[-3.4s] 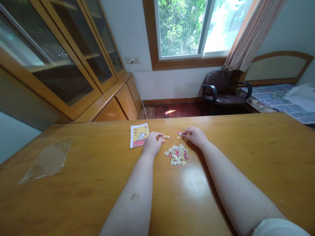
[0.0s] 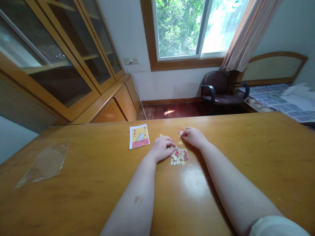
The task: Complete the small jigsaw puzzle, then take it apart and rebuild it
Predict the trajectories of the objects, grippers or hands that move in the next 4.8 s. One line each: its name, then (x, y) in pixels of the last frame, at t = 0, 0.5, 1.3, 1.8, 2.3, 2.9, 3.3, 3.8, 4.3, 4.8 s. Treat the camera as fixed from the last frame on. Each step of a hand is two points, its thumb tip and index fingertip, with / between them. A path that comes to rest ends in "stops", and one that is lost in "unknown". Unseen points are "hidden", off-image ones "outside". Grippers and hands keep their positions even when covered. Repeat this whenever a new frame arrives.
left hand: (175, 150)/(176, 148) (175, 150)/(176, 147) (170, 144)/(173, 143) (164, 142)/(169, 141) (166, 142)/(170, 141) (165, 143)/(171, 140) (167, 145)/(174, 142) (168, 144)/(171, 144) (167, 144)/(172, 141) (171, 145)/(172, 141)
right hand: (183, 137)/(182, 138) (176, 148)/(178, 148) (178, 142)/(180, 146) (175, 149)/(173, 147) (176, 141)/(177, 141) (176, 148)/(174, 146) (177, 141)/(176, 142) (176, 141)/(175, 140) (175, 142)/(173, 142) (175, 145)/(172, 144)

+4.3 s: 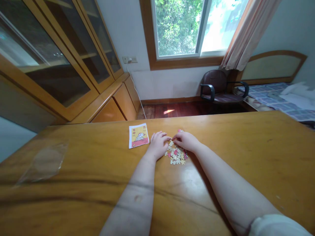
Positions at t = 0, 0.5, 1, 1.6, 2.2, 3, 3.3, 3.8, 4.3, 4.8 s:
yellow patterned puzzle piece: hidden hidden hidden hidden hidden hidden (178, 147) (177, 146) (178, 141) (179, 138)
left hand: (167, 143)/(171, 140) (170, 144)/(171, 140) (172, 146)/(171, 140) (166, 142)/(171, 140) (163, 140)/(169, 139) (165, 148)/(170, 146) (166, 148)/(169, 148) (164, 142)/(165, 143) (169, 145)/(172, 140) (167, 142)/(167, 134)
right hand: (175, 141)/(172, 141) (174, 144)/(172, 143) (175, 145)/(173, 142) (174, 142)/(172, 142) (176, 142)/(176, 142) (180, 133)/(179, 134) (181, 132)/(180, 134) (178, 147)/(177, 144) (178, 143)/(176, 140) (179, 141)/(177, 137)

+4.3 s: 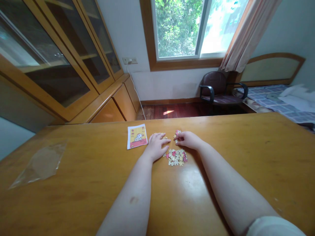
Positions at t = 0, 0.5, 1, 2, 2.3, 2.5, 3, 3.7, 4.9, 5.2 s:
red puzzle piece: (174, 154) (174, 154) (174, 154) (174, 154) (174, 154) (174, 153) (173, 151) (171, 146) (164, 141) (164, 141)
left hand: (167, 146)/(170, 141) (165, 143)/(166, 135) (166, 143)/(168, 138) (173, 152)/(174, 151) (172, 151)/(173, 149) (175, 153)/(176, 149) (176, 154)/(176, 152) (171, 143)/(174, 140) (170, 142)/(171, 139) (169, 142)/(169, 142)
right hand: (176, 144)/(174, 141) (178, 142)/(176, 138) (177, 138)/(177, 138) (177, 143)/(177, 143) (180, 137)/(178, 138) (179, 136)/(177, 136) (179, 133)/(177, 134) (176, 137)/(175, 139) (171, 141)/(172, 141) (170, 141)/(171, 142)

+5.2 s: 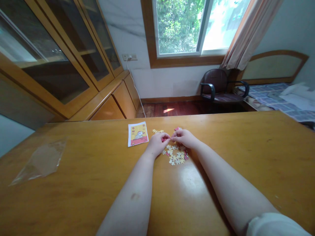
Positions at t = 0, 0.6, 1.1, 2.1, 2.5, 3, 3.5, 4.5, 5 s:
left hand: (169, 139)/(170, 140) (161, 137)/(163, 136) (161, 136)/(163, 134) (162, 136)/(162, 138) (167, 140)/(165, 135) (165, 139)/(169, 137) (165, 139)/(169, 139) (165, 140)/(170, 140) (171, 140)/(173, 142)
right hand: (171, 139)/(172, 140) (175, 149)/(174, 147) (180, 132)/(180, 133) (177, 143)/(177, 142) (174, 141)/(172, 141) (170, 148)/(166, 147) (170, 143)/(170, 144) (185, 151)/(183, 148) (183, 149)/(183, 146)

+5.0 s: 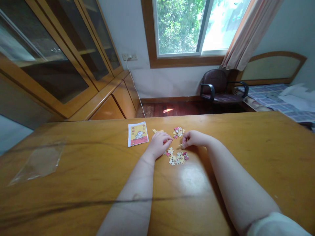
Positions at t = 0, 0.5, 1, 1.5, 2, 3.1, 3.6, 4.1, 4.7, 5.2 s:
pale yellow puzzle piece: (183, 147) (183, 147) (183, 147) (183, 147) (183, 147) (183, 147) (183, 147) (184, 146) (174, 139) hidden
yellow puzzle piece: (180, 146) (173, 139) (172, 139) (172, 140) (171, 138) (171, 136) (169, 138) hidden hidden hidden
left hand: (171, 140)/(173, 142) (171, 140)/(171, 144) (169, 140)/(170, 143) (170, 141)/(170, 144) (169, 138)/(169, 142) (171, 138)/(172, 140) (167, 136)/(169, 137) (167, 135)/(168, 137) (165, 134)/(167, 135) (168, 142)/(171, 141)
right hand: (183, 149)/(184, 146) (175, 139)/(176, 139) (174, 138)/(175, 140) (175, 139)/(177, 141) (176, 133)/(176, 135) (173, 137)/(173, 136) (182, 132)/(183, 131) (184, 145)/(183, 142) (175, 140)/(174, 140) (174, 151)/(169, 150)

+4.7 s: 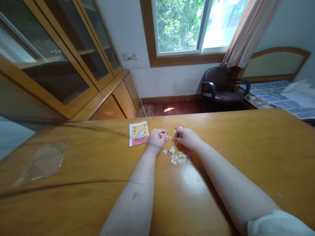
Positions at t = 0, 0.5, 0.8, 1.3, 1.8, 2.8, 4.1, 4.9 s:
pink-red puzzle piece: (170, 154) (170, 154) (170, 154) (170, 154) (171, 140) hidden (168, 141) (168, 141)
left hand: (166, 133)/(168, 134) (169, 141)/(173, 140) (168, 139)/(171, 138) (167, 136)/(169, 136) (167, 137)/(171, 137) (169, 140)/(164, 128) (162, 131)/(163, 128) (161, 131)/(161, 128)
right hand: (177, 139)/(175, 139) (176, 150)/(170, 149) (177, 149)/(175, 149) (178, 152)/(176, 150) (174, 141)/(173, 142) (176, 138)/(181, 124) (201, 199)/(197, 166) (191, 140)/(190, 130)

